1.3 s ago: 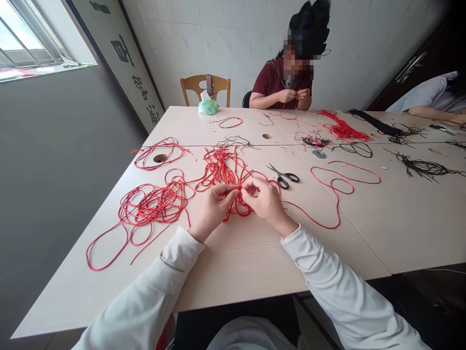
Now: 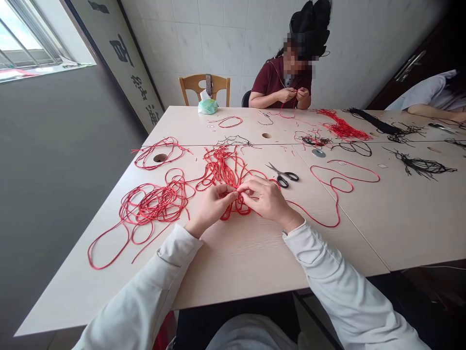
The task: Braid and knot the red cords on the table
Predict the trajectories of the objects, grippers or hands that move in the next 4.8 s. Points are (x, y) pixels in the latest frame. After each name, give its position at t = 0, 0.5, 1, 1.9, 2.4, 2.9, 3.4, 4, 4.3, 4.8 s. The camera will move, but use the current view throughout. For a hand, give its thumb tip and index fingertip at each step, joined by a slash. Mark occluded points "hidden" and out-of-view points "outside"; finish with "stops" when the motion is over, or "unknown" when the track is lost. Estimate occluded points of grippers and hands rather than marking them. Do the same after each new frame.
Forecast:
left hand: (240, 193)/(236, 202) (240, 194)/(236, 201) (241, 195)/(237, 202) (238, 188)/(238, 195) (241, 189)/(241, 194) (239, 187)/(239, 193) (239, 188)/(237, 197) (237, 192)/(239, 196) (239, 193)/(241, 196) (238, 187)/(237, 196)
right hand: (245, 193)/(240, 195) (252, 183)/(253, 185) (243, 193)/(243, 193) (259, 178)/(262, 175) (245, 185)/(245, 183) (246, 185)/(248, 188) (244, 191)/(244, 193) (244, 190)/(244, 193) (246, 192)/(245, 193) (244, 188)/(245, 190)

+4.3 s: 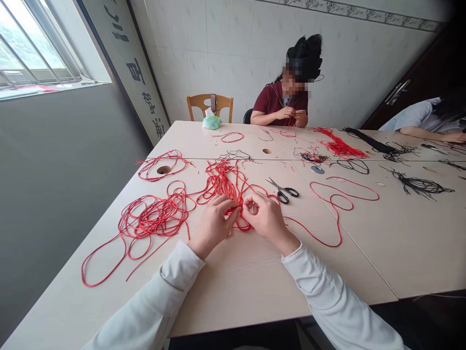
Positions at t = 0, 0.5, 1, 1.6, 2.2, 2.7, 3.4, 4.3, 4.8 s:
left hand: (240, 208)/(242, 211) (240, 202)/(238, 211) (235, 200)/(235, 205) (243, 209)/(240, 216) (243, 216)/(243, 220) (245, 221)/(245, 226) (244, 211)/(237, 218) (238, 209)/(236, 213) (240, 207)/(241, 209)
right hand: (247, 207)/(246, 208) (245, 203)/(246, 205) (249, 203)/(249, 205) (247, 208)/(245, 211) (248, 215)/(248, 218) (250, 219)/(250, 221) (245, 209)/(243, 210) (261, 194)/(257, 194) (247, 203)/(244, 203)

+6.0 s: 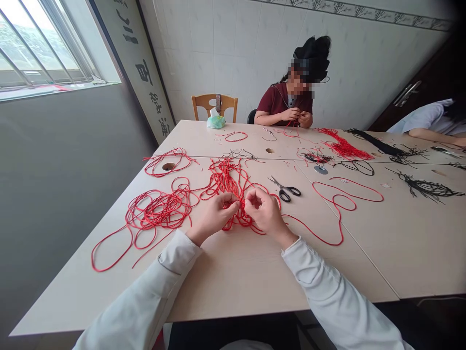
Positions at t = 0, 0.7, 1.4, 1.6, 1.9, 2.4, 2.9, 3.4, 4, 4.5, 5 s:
bunch of knotted red cords: (241, 206) (241, 204) (245, 206) (241, 202) (239, 204) (237, 203) (240, 204) (241, 201) (237, 200) (236, 198) (229, 197)
left hand: (242, 203)/(239, 211) (241, 201)/(239, 206) (241, 203)/(244, 205) (243, 199)/(246, 200) (240, 197)/(237, 203) (238, 196)/(235, 203) (239, 198)/(236, 199) (240, 198)/(237, 198) (237, 196)/(233, 196) (233, 193)/(230, 193) (228, 189)/(224, 190)
right hand: (247, 202)/(248, 204) (244, 199)/(244, 201) (248, 197)/(250, 201) (244, 201)/(246, 204) (240, 204)/(242, 204) (242, 202)/(242, 205) (246, 200)/(245, 202) (247, 201)/(248, 204) (243, 199)/(244, 200) (241, 202)/(244, 201) (241, 214)/(238, 216)

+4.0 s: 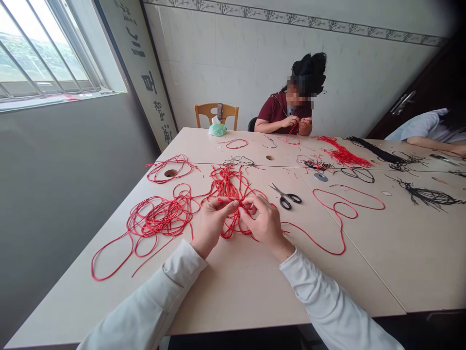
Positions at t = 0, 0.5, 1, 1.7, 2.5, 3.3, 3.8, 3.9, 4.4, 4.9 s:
bunch of knotted red cords: (239, 207) (237, 206) (231, 204) (227, 204) (239, 216) (241, 208) (241, 212) (241, 213) stops
left hand: (238, 203)/(235, 203) (235, 201)/(232, 201) (230, 196)/(226, 197) (222, 192)/(217, 191) (238, 213)/(233, 210) (241, 201)/(238, 203) (240, 204)/(232, 208) (240, 205)/(232, 209) (240, 207)/(229, 212) (241, 208)/(230, 212)
right hand: (244, 206)/(245, 208) (242, 210)/(245, 208) (242, 221)/(239, 224) (228, 237)/(228, 238) (242, 209)/(242, 212) (245, 194)/(245, 200) (254, 194)/(247, 203) (260, 188)/(247, 202) (251, 206)/(252, 215) (243, 206)/(252, 215)

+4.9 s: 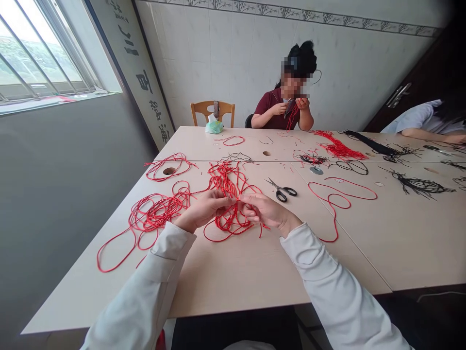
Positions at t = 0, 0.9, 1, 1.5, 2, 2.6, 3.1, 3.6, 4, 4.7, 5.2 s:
left hand: (236, 201)/(227, 205) (238, 199)/(233, 202) (238, 199)/(233, 202) (238, 197)/(229, 204) (237, 208)/(230, 213) (236, 192)/(238, 198) (236, 192)/(233, 194) (233, 188)/(231, 192) (234, 189)/(228, 196) (244, 200)/(235, 205) (232, 190)/(221, 198)
right hand: (238, 198)/(247, 207) (240, 195)/(245, 202) (241, 194)/(244, 201) (237, 203)/(241, 210) (254, 181)/(254, 188) (237, 195)/(235, 200) (233, 198)/(235, 206) (230, 201)/(237, 209) (229, 205)/(235, 212) (246, 193)/(248, 200) (251, 190)/(248, 203)

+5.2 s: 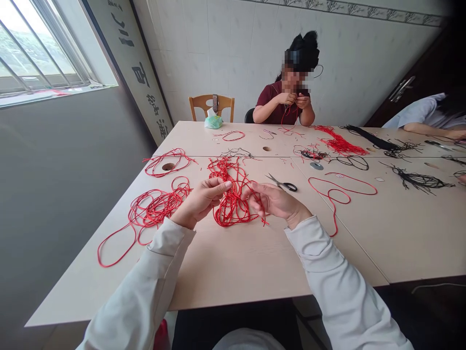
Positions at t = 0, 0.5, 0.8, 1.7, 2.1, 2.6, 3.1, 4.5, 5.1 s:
left hand: (233, 185)/(221, 193) (239, 190)/(225, 197) (241, 190)/(229, 196) (246, 196)/(239, 202) (244, 195)/(237, 200) (241, 192)/(236, 195) (240, 189)/(233, 195) stops
right hand: (251, 185)/(248, 198) (248, 186)/(250, 195) (248, 185)/(250, 195) (242, 185)/(240, 192) (243, 183)/(245, 196) (240, 192)/(249, 204) (240, 188)/(246, 201) (243, 188)/(246, 197) (243, 186)/(246, 194)

